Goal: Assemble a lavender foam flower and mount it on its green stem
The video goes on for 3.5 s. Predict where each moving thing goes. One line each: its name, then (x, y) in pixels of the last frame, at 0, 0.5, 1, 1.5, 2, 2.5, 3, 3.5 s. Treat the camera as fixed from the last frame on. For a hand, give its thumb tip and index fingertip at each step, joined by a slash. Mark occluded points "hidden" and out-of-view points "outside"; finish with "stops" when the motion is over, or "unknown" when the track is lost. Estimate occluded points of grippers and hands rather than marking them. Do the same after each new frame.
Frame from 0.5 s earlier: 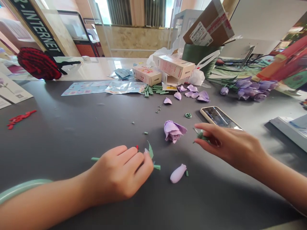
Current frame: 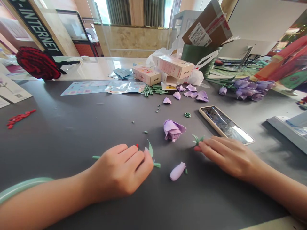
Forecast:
right hand: (208, 149)/(203, 154) (207, 147)/(198, 151) (210, 152)/(198, 150) (209, 151)/(198, 148) (209, 149)/(199, 147) (208, 144)/(200, 145) (208, 147)/(198, 147) (204, 142)/(197, 145)

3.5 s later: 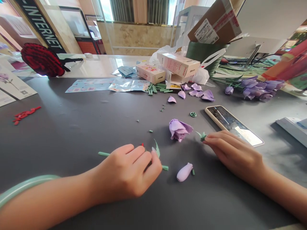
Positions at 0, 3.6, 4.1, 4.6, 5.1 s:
green star-shaped calyx: (202, 136) hidden (191, 172) (173, 154) (169, 156)
left hand: (153, 162)/(153, 160) (155, 162)/(154, 160) (153, 163)/(155, 158) (155, 162)/(151, 154) (149, 157)/(149, 153)

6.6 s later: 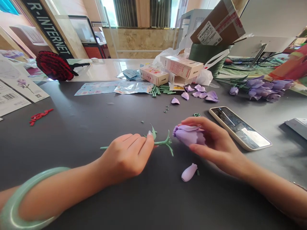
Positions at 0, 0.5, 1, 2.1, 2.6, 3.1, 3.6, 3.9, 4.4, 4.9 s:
green stem with leaves: (146, 144) (150, 147) (151, 149) (149, 149) (149, 144) (149, 142) (150, 140) (152, 140) (153, 140) (154, 142)
lavender flower head: (189, 135) (195, 143) (192, 144) (190, 144) (193, 137) (192, 133) (196, 131) (198, 132) (203, 135) (206, 137)
green star-shaped calyx: (168, 142) (170, 143) (173, 146) (173, 146) (174, 139) (174, 136) (176, 135) (177, 135) (179, 138) (179, 139)
left hand: (151, 143)/(151, 137) (152, 144)/(158, 140) (154, 149)/(158, 144) (154, 148)/(158, 144) (154, 144)/(158, 137) (158, 148)/(160, 136) (158, 149)/(160, 131) (160, 153)/(156, 127) (160, 144)/(151, 141) (159, 145)/(151, 151)
right hand: (188, 144)/(181, 128) (193, 151)/(189, 136) (185, 152)/(185, 138) (179, 150)/(180, 139) (190, 148)/(183, 124) (190, 146)/(186, 122) (194, 140)/(189, 120) (195, 144)/(193, 120) (198, 152)/(198, 120) (203, 159)/(200, 118)

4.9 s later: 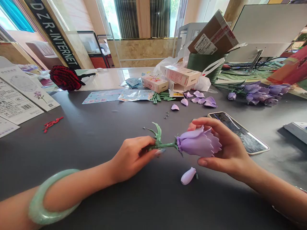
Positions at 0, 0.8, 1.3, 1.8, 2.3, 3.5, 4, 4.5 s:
green stem with leaves: (154, 147) (164, 163) (166, 168) (166, 164) (166, 162) (165, 162) (163, 154) (151, 129)
lavender flower head: (198, 142) (231, 176) (240, 181) (236, 174) (231, 172) (229, 171) (220, 150) (170, 92)
green star-shaped calyx: (176, 144) (191, 168) (197, 171) (195, 167) (193, 165) (193, 165) (187, 152) (161, 108)
left hand: (158, 150)/(152, 155) (170, 168)/(161, 171) (176, 173)/(168, 175) (171, 169)/(167, 173) (172, 167)/(165, 172) (171, 166)/(168, 173) (169, 158)/(165, 165) (154, 122)/(155, 132)
right hand: (196, 162)/(193, 126) (181, 163)/(163, 141) (176, 167)/(162, 157) (176, 164)/(169, 159) (179, 165)/(175, 160) (177, 167)/(170, 157) (175, 158)/(170, 140) (185, 144)/(180, 134)

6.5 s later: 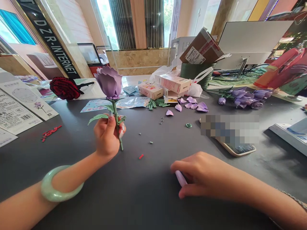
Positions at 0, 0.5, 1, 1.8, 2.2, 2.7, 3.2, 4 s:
green stem with leaves: (117, 122) (114, 122) (114, 124) (117, 132) (117, 132) (120, 134) (124, 131) (118, 135)
lavender flower head: (109, 82) (105, 83) (110, 84) (124, 103) (130, 110) (135, 114) (136, 114) (133, 115)
lavender teardrop bud: (181, 179) (177, 167) (176, 153) (186, 135) (189, 126) (191, 128) (186, 131) (170, 165)
green star-shaped calyx: (114, 101) (110, 101) (113, 102) (122, 111) (127, 116) (131, 119) (132, 120) (128, 120)
dark green wheel-shaped ring: (189, 125) (189, 125) (189, 125) (189, 125) hidden hidden hidden (165, 175)
left hand: (118, 116)/(119, 122) (115, 117)/(116, 122) (119, 119)/(119, 123) (126, 120)/(120, 125) (128, 123)/(123, 128) (131, 129)/(125, 133) (133, 131)/(124, 132) (177, 194)/(159, 182)
right hand: (180, 196)/(178, 182) (179, 170)/(168, 164) (180, 155)/(172, 149) (186, 136)/(186, 137) (190, 126)/(189, 126) (192, 130)/(188, 130) (189, 134)/(185, 135) (167, 182)/(164, 173)

